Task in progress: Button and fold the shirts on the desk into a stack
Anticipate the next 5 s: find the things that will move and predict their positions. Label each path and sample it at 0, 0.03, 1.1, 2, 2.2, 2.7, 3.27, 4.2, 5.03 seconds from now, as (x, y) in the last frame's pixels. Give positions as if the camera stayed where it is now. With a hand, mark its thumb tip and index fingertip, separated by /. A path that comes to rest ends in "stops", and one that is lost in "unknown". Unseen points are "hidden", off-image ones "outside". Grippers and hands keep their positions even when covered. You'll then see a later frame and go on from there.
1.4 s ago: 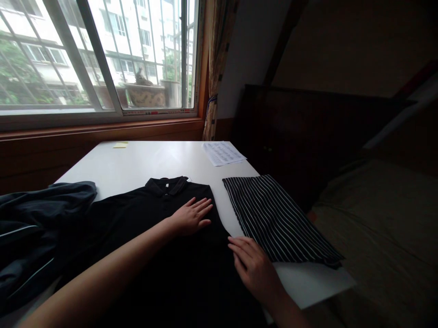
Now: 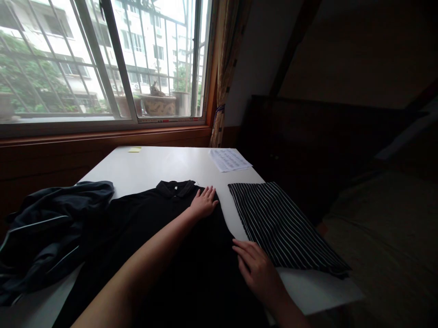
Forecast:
black polo shirt: (177, 266) (177, 266) (177, 266) (177, 266) (177, 266) (177, 262) (178, 261) (178, 262) (169, 259)
left hand: (218, 203)/(218, 190) (218, 204)/(217, 191) (158, 196)/(153, 187) (142, 193)/(140, 183) (129, 200)/(128, 189) (121, 208)/(116, 207) (107, 207)/(112, 189) (109, 260)/(122, 238) (102, 259)/(121, 248)
right hand: (243, 257)/(231, 247) (243, 257)/(231, 247) (195, 197)/(201, 187) (205, 197)/(209, 188) (206, 197)/(209, 188) (206, 197)/(209, 189) (206, 197)/(209, 189) (198, 191)/(196, 187) (141, 197)/(142, 188)

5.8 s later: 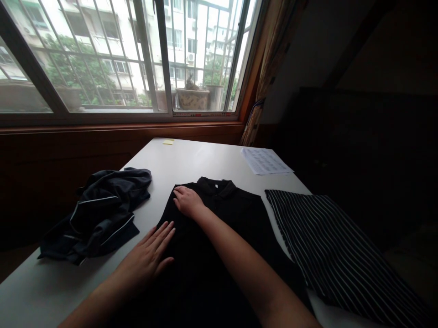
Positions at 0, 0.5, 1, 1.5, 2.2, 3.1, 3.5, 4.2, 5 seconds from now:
black polo shirt: (202, 260) (200, 256) (201, 255) (208, 259) (213, 267) (206, 255) (206, 252) (217, 257) (267, 266)
left hand: (172, 260)/(179, 232) (171, 274)/(175, 240) (170, 275)/(173, 241) (169, 242)/(176, 230) (180, 190)/(178, 181) (161, 180)/(157, 175) (162, 181)/(157, 176) (156, 228)/(159, 208) unknown
right hand: (174, 199)/(173, 192) (172, 192)/(174, 182) (179, 187)/(179, 180) (254, 213)/(248, 211) (278, 245)/(279, 242) (249, 198)/(250, 193) (260, 212)/(260, 203) (321, 307)/(297, 261) (357, 216)/(335, 198)

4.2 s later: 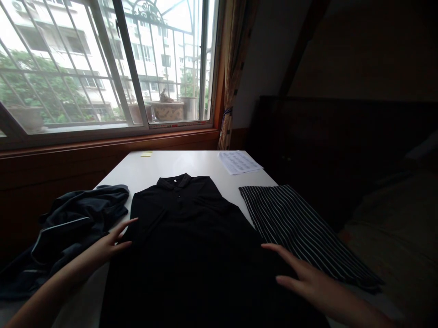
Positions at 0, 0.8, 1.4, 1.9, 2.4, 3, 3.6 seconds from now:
black polo shirt: (195, 257) (238, 254) (233, 254) (218, 260) (219, 259) (210, 234) (207, 234)
right hand: (279, 278)/(262, 245) (295, 197)/(283, 186) (291, 193)/(283, 184) (269, 189)/(262, 182) (270, 190)/(265, 184) (245, 181)/(243, 177) (259, 185)/(258, 184)

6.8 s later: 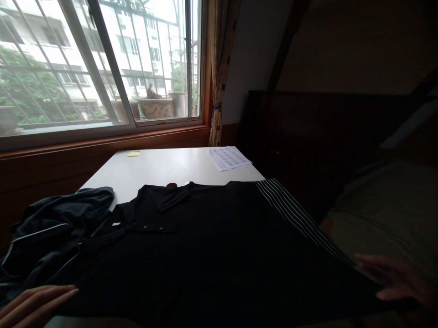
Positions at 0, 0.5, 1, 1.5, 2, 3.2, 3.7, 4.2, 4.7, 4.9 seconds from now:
black polo shirt: hidden hidden (198, 233) (198, 232) (197, 234) (196, 230) (197, 237) (196, 250) stops

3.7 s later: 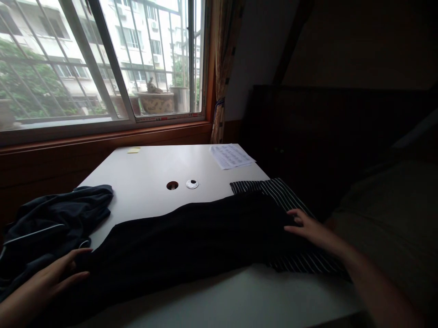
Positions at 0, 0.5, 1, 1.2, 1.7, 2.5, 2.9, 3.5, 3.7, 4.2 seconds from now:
black polo shirt: (198, 240) (198, 255) (198, 255) (199, 256) (198, 254) (198, 252) (198, 253) (187, 259) stops
right hand: (286, 225)/(286, 216) (284, 218)/(281, 210) (265, 206)/(266, 204) (268, 196)/(266, 195) (260, 203)/(260, 201) (267, 207)/(269, 199) (274, 210)/(271, 197) (239, 221)/(233, 208) (244, 214)/(241, 200) unknown

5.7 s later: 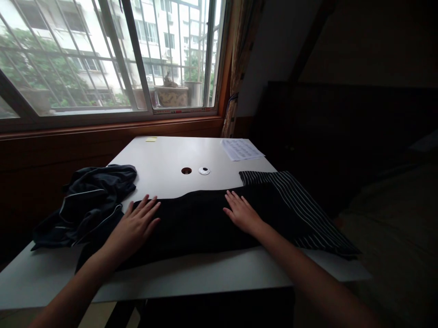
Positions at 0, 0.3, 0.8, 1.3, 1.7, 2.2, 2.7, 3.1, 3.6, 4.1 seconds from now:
left hand: (160, 222)/(163, 205) (189, 239)/(192, 222) (174, 239)/(178, 219) (165, 246)/(174, 229) (159, 261)/(174, 249) (151, 261)/(163, 252) (149, 265)/(163, 253) (145, 266)/(161, 254) (146, 272)/(156, 245) (146, 237)/(152, 215)
right hand: (223, 209)/(223, 196) (195, 227)/(196, 208) (204, 228)/(204, 208) (220, 222)/(220, 204) (215, 222)/(213, 205) (185, 256)/(175, 251) (186, 255)/(176, 251) (198, 253)/(188, 245) (220, 264)/(209, 237) (234, 220)/(232, 201)

